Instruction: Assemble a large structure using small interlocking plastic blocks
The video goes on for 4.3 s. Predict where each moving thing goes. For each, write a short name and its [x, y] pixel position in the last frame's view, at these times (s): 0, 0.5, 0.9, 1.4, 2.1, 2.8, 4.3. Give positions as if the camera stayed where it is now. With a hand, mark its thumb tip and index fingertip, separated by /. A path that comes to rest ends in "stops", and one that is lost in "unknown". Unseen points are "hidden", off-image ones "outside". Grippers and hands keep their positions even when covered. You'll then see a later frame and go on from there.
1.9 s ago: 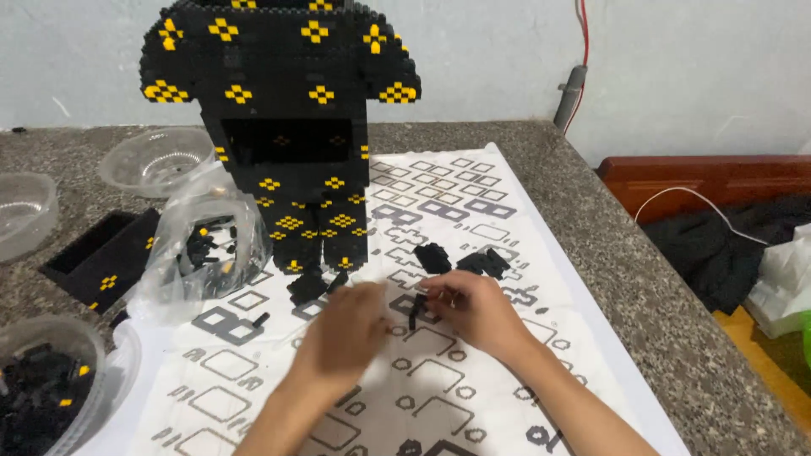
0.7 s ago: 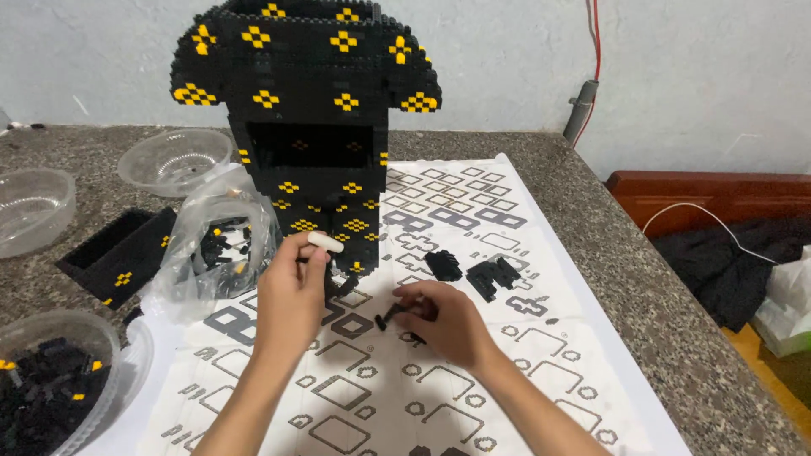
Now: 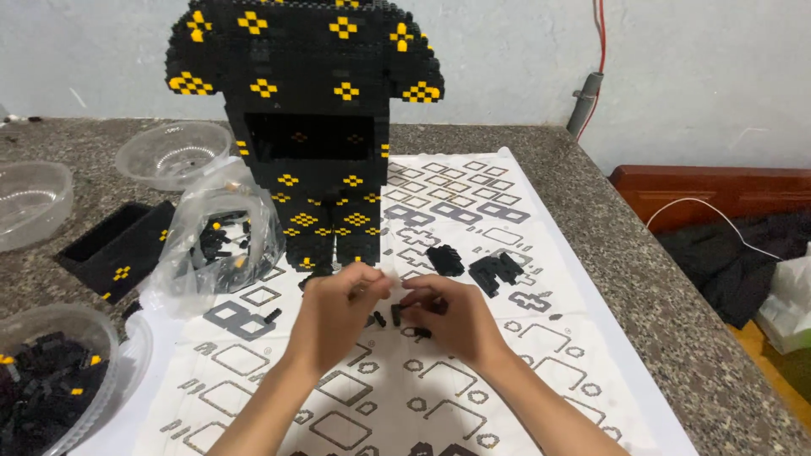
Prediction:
small black block assembly: [397, 314] [397, 315] [410, 306] [431, 264] [414, 287] [417, 281] [410, 282]
left hand: [389, 286]/[388, 295] [390, 300]/[388, 307] [374, 285]/[369, 290] [404, 316]/[407, 298] [403, 297]/[408, 288] [404, 295]/[407, 285] [396, 286]/[396, 283]
right hand: [406, 314]/[402, 289] [410, 315]/[403, 288] [421, 301]/[409, 285] [438, 284]/[439, 254] [422, 307]/[418, 273] [425, 293]/[419, 266] [420, 296]/[417, 269]

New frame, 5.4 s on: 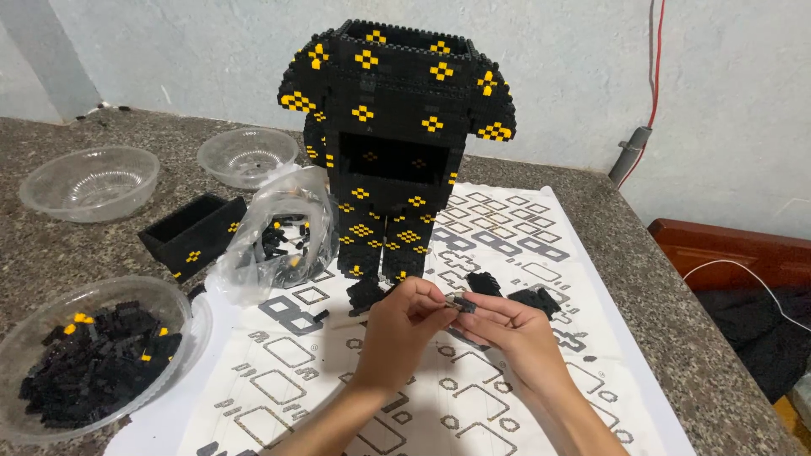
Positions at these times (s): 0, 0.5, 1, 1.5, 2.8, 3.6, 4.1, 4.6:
small black block assembly: [464, 305] [465, 305] [469, 319] [468, 323] [465, 328] [460, 325] [459, 328] [452, 324]
left hand: [453, 311]/[442, 308] [455, 311]/[447, 305] [408, 311]/[412, 306] [448, 315]/[460, 302] [447, 325]/[461, 310] [444, 321]/[453, 315] [439, 318]/[453, 315] [439, 303]/[445, 320]

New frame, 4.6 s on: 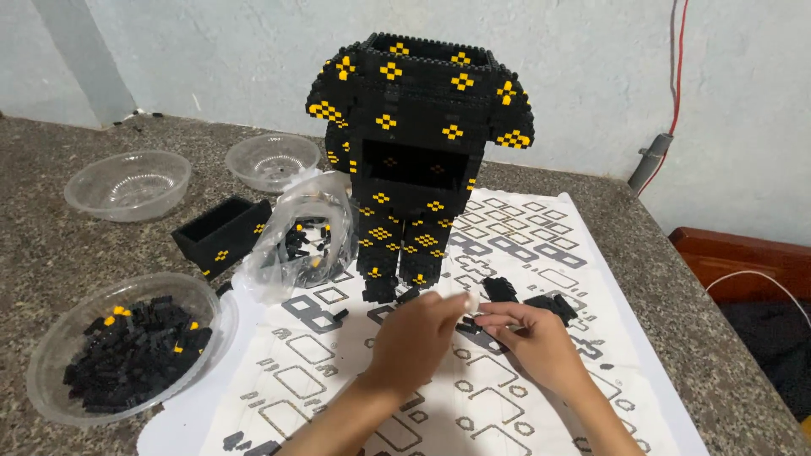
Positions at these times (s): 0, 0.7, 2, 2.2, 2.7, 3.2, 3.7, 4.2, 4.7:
small white plastic hammer: [470, 304] hidden hidden hidden hidden hidden hidden hidden [441, 294]
left hand: [457, 306]/[462, 322] [415, 316]/[429, 316] [440, 321]/[451, 325] [440, 319]/[449, 322] [457, 322]/[462, 325] [456, 320]/[468, 328] [456, 319]/[468, 327] [458, 320]/[467, 328] [450, 330]/[464, 337]
right hand: [492, 329]/[478, 311] [473, 339]/[470, 313] [473, 339]/[468, 315] [473, 338]/[469, 314] [475, 340]/[463, 314] [478, 339]/[465, 313] [475, 338]/[465, 312] [477, 339]/[467, 314] [469, 342]/[461, 313]

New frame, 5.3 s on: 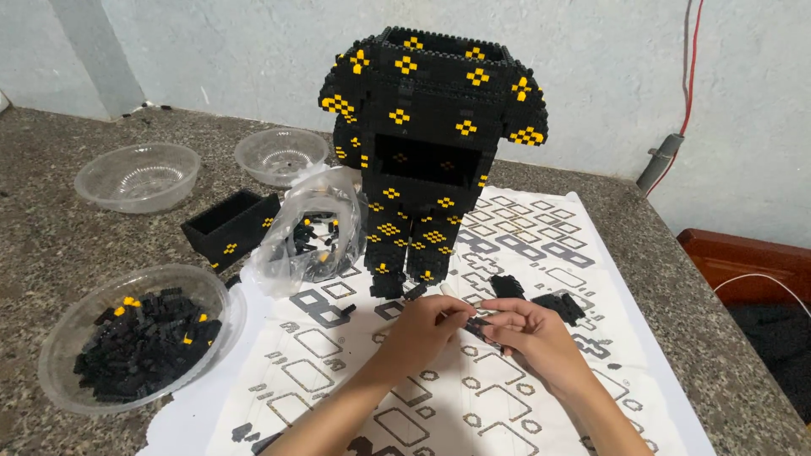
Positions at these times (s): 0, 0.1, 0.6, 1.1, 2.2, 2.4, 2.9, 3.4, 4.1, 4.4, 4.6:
left hand: [466, 314]/[475, 321] [466, 314]/[474, 323] [468, 312]/[475, 319] [466, 313]/[474, 321] [467, 315]/[473, 319] [463, 308]/[472, 316] [466, 313]/[475, 320] [462, 314]/[474, 316] [461, 312]/[471, 319] [459, 306]/[464, 308] [441, 313]/[435, 306]

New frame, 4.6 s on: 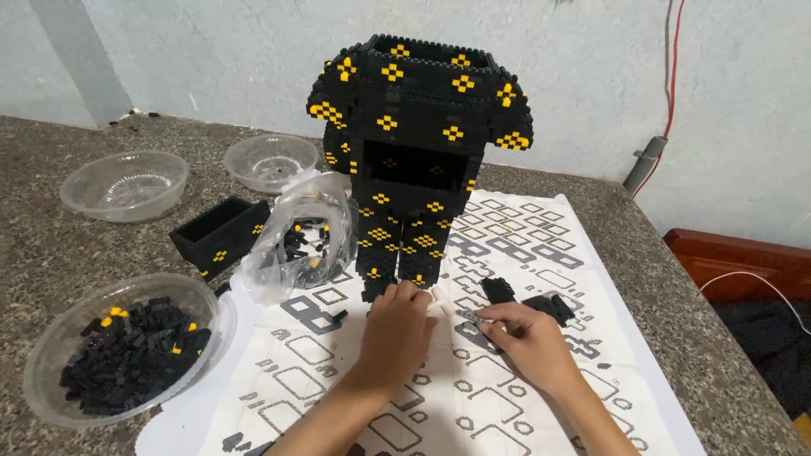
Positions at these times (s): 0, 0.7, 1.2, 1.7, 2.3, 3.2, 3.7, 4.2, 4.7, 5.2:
small white plastic hammer: hidden [462, 311] [468, 294] [463, 306] [459, 299] [466, 317] [453, 294] stops
left hand: [433, 318]/[426, 312] [440, 310]/[458, 299] [442, 314]/[460, 296] [443, 309]/[463, 295] [428, 317]/[448, 291] [448, 319]/[467, 317] [416, 328]/[446, 290] [320, 300]/[342, 305] [388, 318]/[398, 328] [450, 302]/[457, 301]
right hand: [481, 325]/[474, 318] [482, 327]/[474, 312] [481, 325]/[474, 312] [482, 327]/[474, 314] [482, 327]/[475, 312] [480, 328]/[476, 313] [486, 330]/[476, 311] [473, 343]/[468, 314] [476, 339]/[472, 310] [469, 334]/[468, 309]

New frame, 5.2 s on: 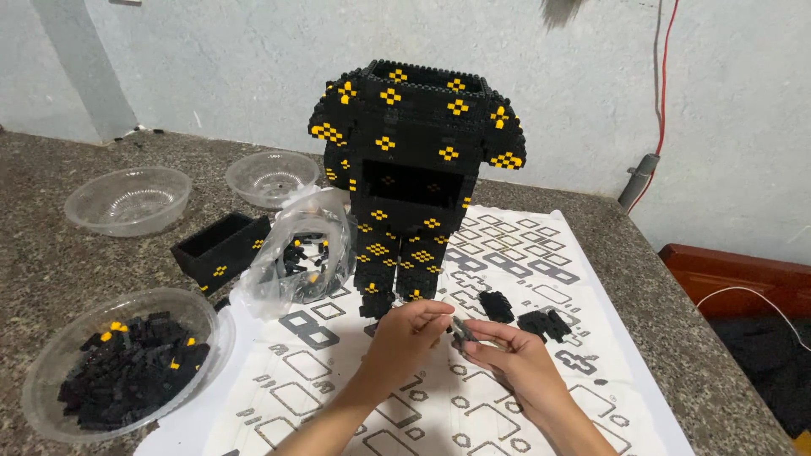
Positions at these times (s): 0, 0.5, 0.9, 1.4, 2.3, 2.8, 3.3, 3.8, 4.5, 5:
small white plastic hammer: [446, 311] [446, 311] [446, 311] [446, 311] [446, 311] [446, 311] [446, 311] [459, 302] [464, 314] [461, 321]
small black block assembly: [460, 331] [456, 327] [459, 328] [459, 325] [468, 329] [469, 330] [469, 337] [474, 340] stops
left hand: [446, 317]/[453, 316] [447, 317]/[450, 319] [448, 318]/[451, 317] [448, 318]/[455, 309] [460, 322]/[466, 320] [466, 329]/[472, 321] [446, 334]/[442, 321] [428, 319]/[427, 336] [439, 322]/[436, 339] [444, 331]/[430, 347]

